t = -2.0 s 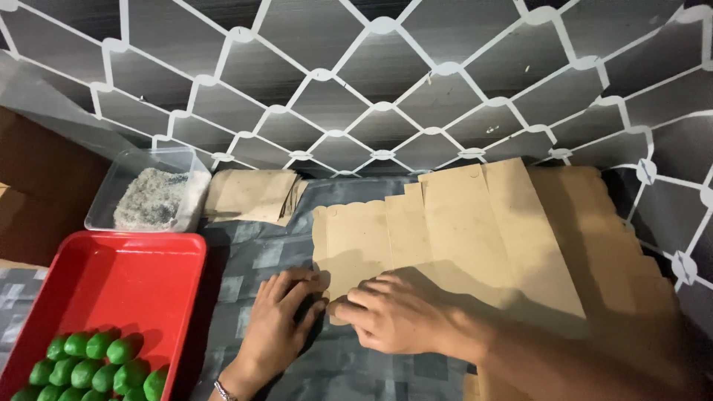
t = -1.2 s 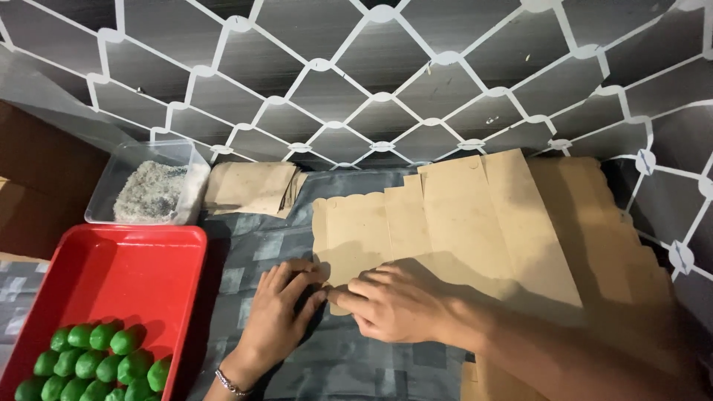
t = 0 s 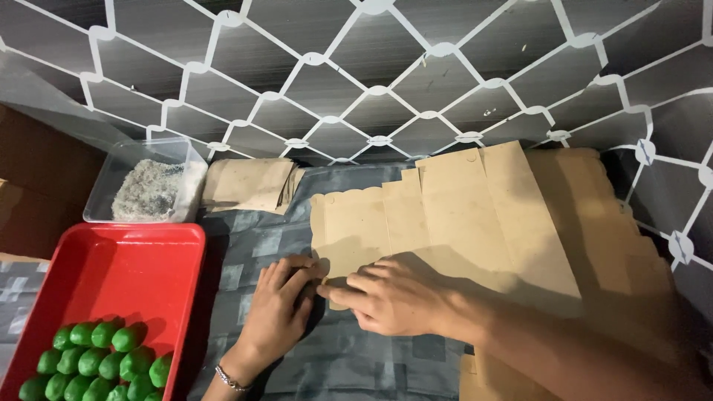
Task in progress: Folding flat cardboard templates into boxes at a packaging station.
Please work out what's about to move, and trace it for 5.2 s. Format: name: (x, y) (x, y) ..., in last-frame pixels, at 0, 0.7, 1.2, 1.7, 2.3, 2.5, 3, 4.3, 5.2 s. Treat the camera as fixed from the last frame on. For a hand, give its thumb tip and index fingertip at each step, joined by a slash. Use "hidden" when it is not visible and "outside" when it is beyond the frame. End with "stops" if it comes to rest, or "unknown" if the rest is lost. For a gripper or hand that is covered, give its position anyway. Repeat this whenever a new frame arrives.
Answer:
left hand: (307, 293)/(324, 270) (303, 299)/(324, 271) (319, 287)/(323, 279) (317, 288)/(325, 271) (316, 287)/(325, 272) (316, 288)/(324, 270) (314, 290)/(319, 259) (317, 289)/(313, 255) (317, 289)/(313, 256)
right hand: (353, 307)/(321, 289) (354, 308)/(330, 293) (352, 302)/(351, 300) (353, 304)/(354, 302) (354, 302)/(355, 302) (354, 305)/(341, 300) (354, 306)/(326, 296) (353, 303)/(343, 299) (352, 302)/(355, 301)

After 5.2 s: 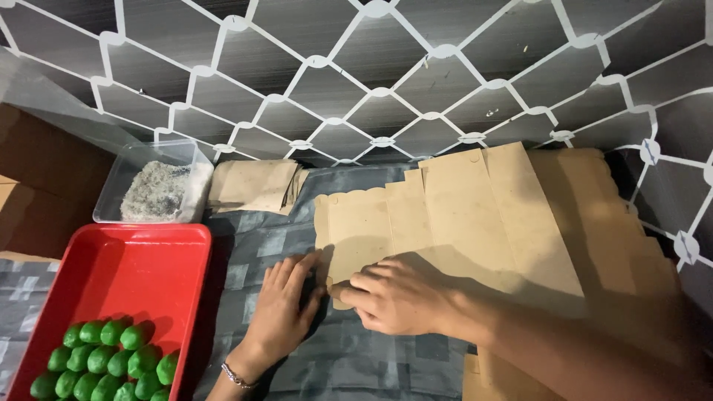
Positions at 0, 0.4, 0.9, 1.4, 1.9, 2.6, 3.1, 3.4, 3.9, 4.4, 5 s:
right hand: (356, 302)/(358, 301) (355, 303)/(350, 299) (357, 305)/(329, 292) (356, 308)/(327, 290) (357, 302)/(343, 297) (357, 304)/(349, 299) (356, 303)/(351, 298) (356, 304)/(337, 296) (357, 303)/(333, 293) (357, 303)/(358, 303) (358, 304)/(337, 294)

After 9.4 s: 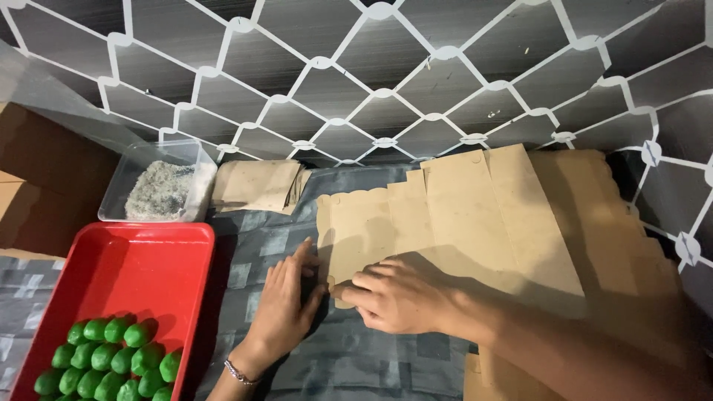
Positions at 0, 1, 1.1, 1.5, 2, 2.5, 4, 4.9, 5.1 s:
left hand: (321, 287)/(311, 242) (326, 288)/(311, 242) (312, 293)/(311, 242) (314, 292)/(309, 241) (323, 283)/(311, 241) (315, 291)/(310, 242) (318, 291)/(332, 260) (330, 293)/(323, 251) (317, 288)/(314, 247)
right hand: (358, 303)/(341, 295) (358, 302)/(350, 299) (360, 302)/(358, 301) (360, 304)/(322, 286) (358, 302)/(349, 297) (359, 304)/(319, 289) (359, 301)/(344, 296) (383, 311)/(375, 262) (383, 279)/(383, 269)

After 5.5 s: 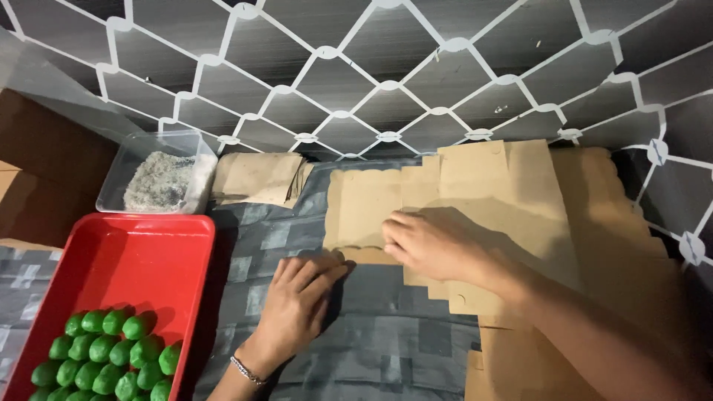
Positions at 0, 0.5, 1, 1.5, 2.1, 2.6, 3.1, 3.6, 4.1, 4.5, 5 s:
left hand: (320, 293)/(346, 267) (352, 299)/(345, 256) (361, 308)/(353, 264) (363, 307)/(359, 264) (357, 306)/(341, 256) (363, 308)/(353, 262) (393, 345)/(384, 277) (371, 322)/(359, 258) (359, 309)/(341, 251) (366, 315)/(352, 256) (366, 314)/(358, 255)
right hand: (387, 246)/(396, 253) (380, 256)/(390, 251) (376, 257)/(394, 249) (386, 257)/(383, 250) (382, 257)/(373, 260) (394, 253)/(372, 244) (393, 255)/(379, 253) (386, 258)/(377, 252) (372, 256)/(377, 254) (377, 260)/(377, 247) (394, 261)/(375, 245)

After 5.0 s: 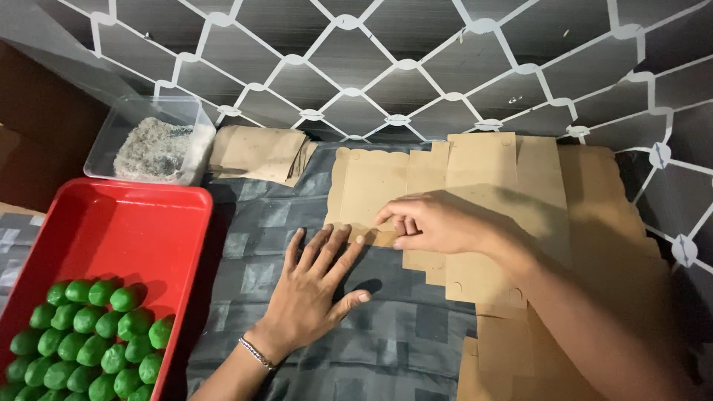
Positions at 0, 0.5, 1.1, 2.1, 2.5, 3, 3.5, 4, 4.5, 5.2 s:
left hand: (369, 297)/(364, 238) (370, 299)/(355, 238) (367, 297)/(362, 243) (383, 308)/(366, 243) (368, 293)/(355, 236) (382, 316)/(372, 250) (380, 321)/(377, 257) (382, 317)/(374, 252) (379, 305)/(365, 239) (373, 288)/(345, 232)
right hand: (397, 247)/(380, 229) (389, 247)/(382, 225) (397, 246)/(380, 227) (403, 233)/(379, 230) (385, 243)/(375, 226) (385, 239)/(373, 225) (396, 241)/(373, 226) (388, 246)/(374, 227) (394, 244)/(373, 226) (395, 245)/(372, 223)

